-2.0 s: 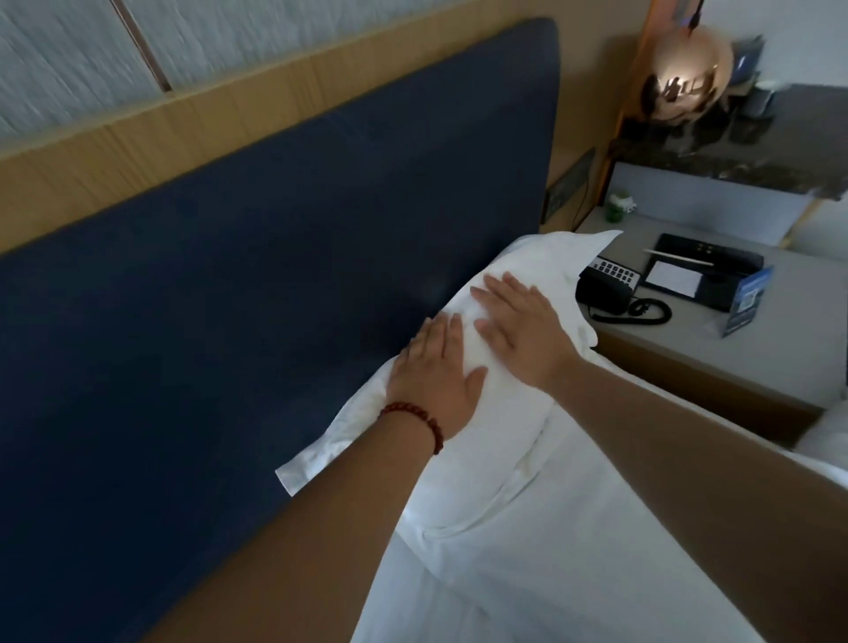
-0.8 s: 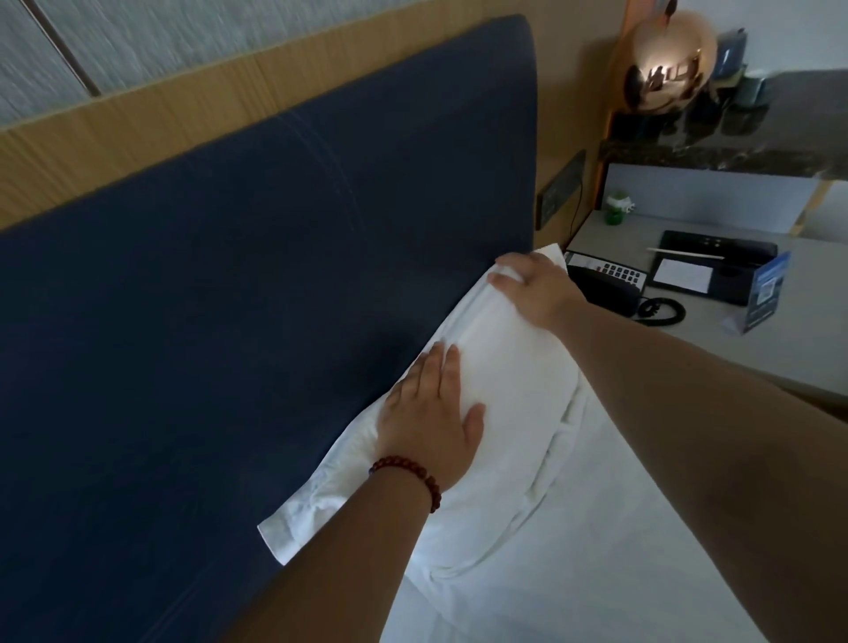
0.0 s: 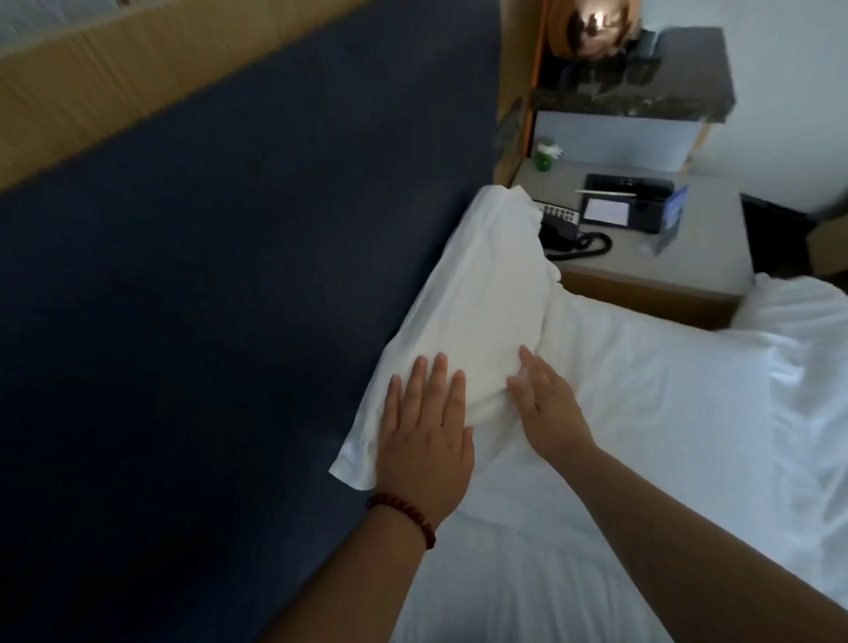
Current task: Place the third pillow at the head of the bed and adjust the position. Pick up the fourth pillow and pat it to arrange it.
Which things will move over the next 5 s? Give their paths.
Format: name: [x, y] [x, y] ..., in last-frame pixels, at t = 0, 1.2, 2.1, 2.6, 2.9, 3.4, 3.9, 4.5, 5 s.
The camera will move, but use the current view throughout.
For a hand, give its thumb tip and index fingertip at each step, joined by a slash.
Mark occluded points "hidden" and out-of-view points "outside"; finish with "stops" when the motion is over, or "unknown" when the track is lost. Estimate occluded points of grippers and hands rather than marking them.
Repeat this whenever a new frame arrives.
left hand: [464, 431]/[452, 381] [529, 589]/[509, 539] [546, 597]/[519, 542] outside/[490, 635] outside outside outside outside unknown
right hand: [514, 375]/[524, 350] [571, 616]/[583, 566] [572, 617]/[576, 566] outside/[580, 619] outside outside outside unknown

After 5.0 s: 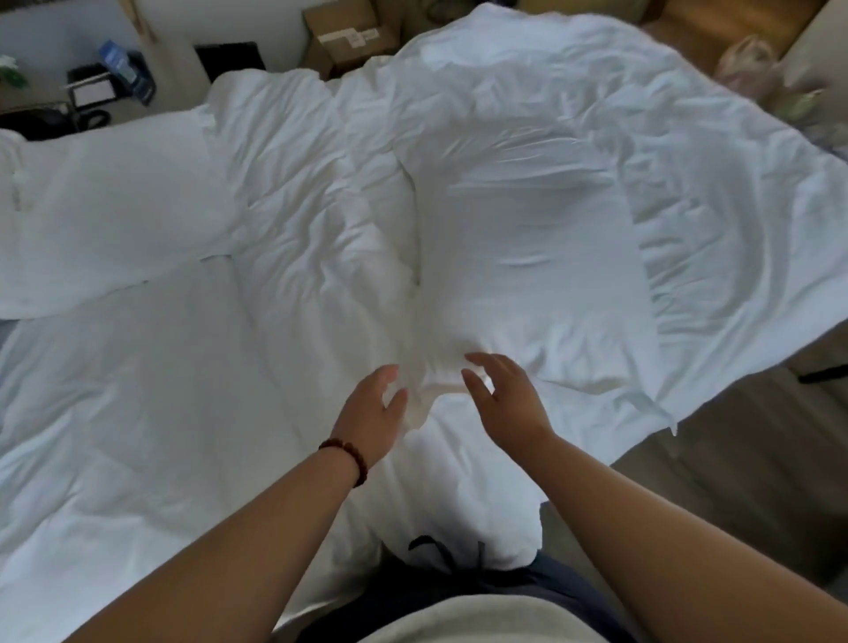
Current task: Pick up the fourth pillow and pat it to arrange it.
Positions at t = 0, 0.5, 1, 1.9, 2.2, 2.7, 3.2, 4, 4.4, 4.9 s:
white pillow: [530, 265] [501, 278] [486, 306] [446, 297] [367, 285] [181, 397] [250, 443] [233, 422] [231, 422] [212, 409]
left hand: [404, 389]/[397, 368] [487, 246]/[442, 247] [478, 185]/[435, 222] [404, 176]/[376, 191] [280, 216]/[235, 245] outside outside/[6, 522] [158, 632]/[200, 618] [177, 630]/[188, 637] [43, 608]/[88, 629]
right hand: [465, 374]/[464, 360] [575, 226]/[580, 218] [572, 184]/[611, 191] [528, 134]/[546, 126] [411, 109]/[432, 76] [53, 237]/[113, 178] [116, 333]/[164, 287] [288, 444]/[327, 369] [311, 433]/[359, 376] [302, 525]/[273, 417]

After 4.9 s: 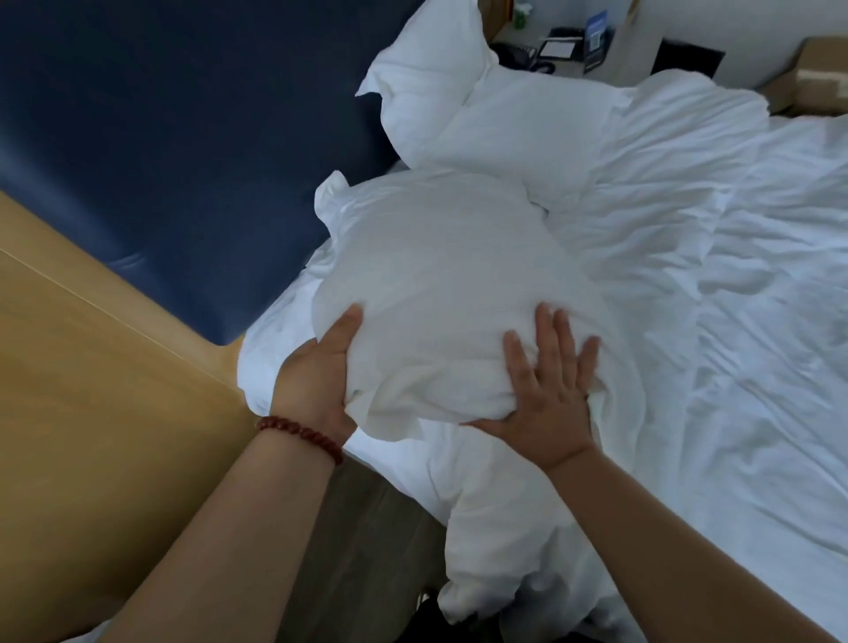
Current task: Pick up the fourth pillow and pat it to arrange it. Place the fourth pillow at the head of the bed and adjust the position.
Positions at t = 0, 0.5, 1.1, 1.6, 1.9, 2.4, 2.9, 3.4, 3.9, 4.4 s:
white pillow: [457, 298] [448, 239] [408, 158] [373, 104] [363, 90] outside [351, 73] [362, 157] [372, 181] [387, 204]
left hand: [361, 297]/[353, 330] [274, 229]/[293, 275] [412, 197]/[373, 104] [372, 86]/[350, 55] [360, 60]/[350, 46] outside outside [297, 68]/[279, 98] [345, 142]/[303, 144] [356, 173]/[306, 166]
right hand: [459, 405]/[510, 323] [467, 270]/[482, 253] [400, 132]/[425, 89] outside [406, 48]/outside outside outside [345, 140]/[359, 110] [355, 183]/[373, 175] [454, 258]/[487, 299]

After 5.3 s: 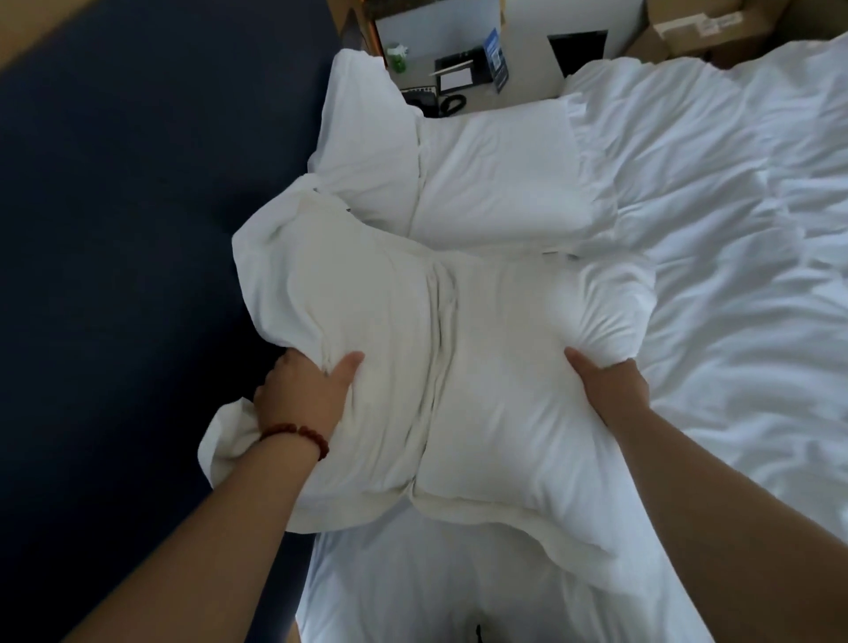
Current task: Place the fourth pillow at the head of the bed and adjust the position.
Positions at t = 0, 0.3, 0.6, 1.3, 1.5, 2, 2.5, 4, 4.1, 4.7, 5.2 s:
white pillow: [437, 378] [429, 369] [432, 372] [433, 375] [439, 385] [461, 385] [456, 380] [444, 349] [442, 352] [415, 346] [416, 360]
left hand: [367, 345]/[326, 371] [312, 337]/[294, 356] [345, 348]/[261, 336] [520, 394]/[493, 354] [584, 427]/[549, 373] [595, 442]/[564, 393] [600, 367]/[571, 330] [530, 283]/[504, 264] [527, 284]/[501, 265] [445, 300]/[436, 278] [457, 359]/[440, 338]
right hand: [567, 345]/[612, 367] [562, 318]/[600, 333] [588, 349]/[610, 382] [686, 404]/[687, 437] [657, 467]/[662, 492] [705, 503]/[694, 515] [666, 354]/[664, 377] [611, 233]/[618, 224] [617, 229]/[624, 220] [473, 303]/[474, 279] [480, 354]/[481, 324]

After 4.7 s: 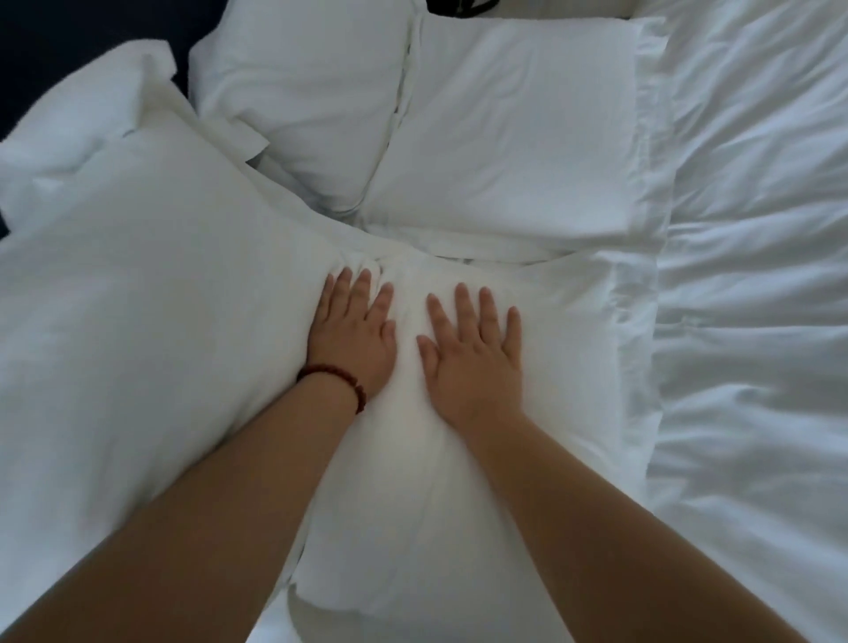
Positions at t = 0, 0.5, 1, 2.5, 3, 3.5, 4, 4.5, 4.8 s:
white pillow: [331, 384] [320, 420] [309, 440] [211, 571] [298, 503] [313, 502] [310, 523] [226, 623] outside
left hand: [390, 321]/[385, 281] [382, 426]/[370, 378] [384, 545]/[369, 479] outside outside outside/[272, 638] outside outside outside
right hand: [426, 339]/[438, 297] [415, 429]/[429, 376] [412, 545]/[423, 479] [150, 601]/[118, 516] [280, 586]/[273, 496] [293, 597]/[287, 515] [294, 599]/[291, 514] [89, 618]/[84, 527] outside

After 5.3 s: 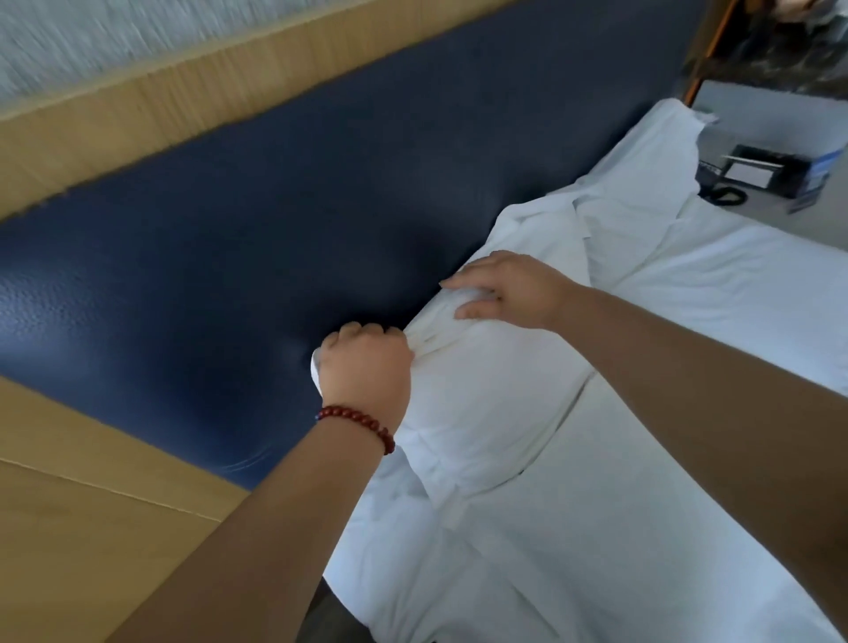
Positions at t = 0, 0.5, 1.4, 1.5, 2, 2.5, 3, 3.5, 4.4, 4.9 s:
white pillow: [556, 418] [569, 412] [571, 410] [572, 413] [562, 421] [565, 419] [578, 404] [586, 381] [605, 380] [611, 384]
left hand: [401, 339]/[388, 348] [378, 338]/[383, 358] [362, 400]/[363, 395] [347, 386]/[360, 386] [348, 388]/[341, 398] [321, 381]/[321, 445] [455, 337]/[423, 309] [503, 317]/[474, 276] [525, 248]/[535, 263] [512, 262]/[529, 268]
right hand: [456, 310]/[444, 280] [457, 285]/[462, 293] [447, 300]/[462, 304] [444, 285]/[458, 290] [434, 306]/[466, 296] [453, 326]/[454, 317] [482, 270]/[469, 269] [537, 229]/[529, 225] [587, 218]/[584, 174] [579, 210]/[599, 213]

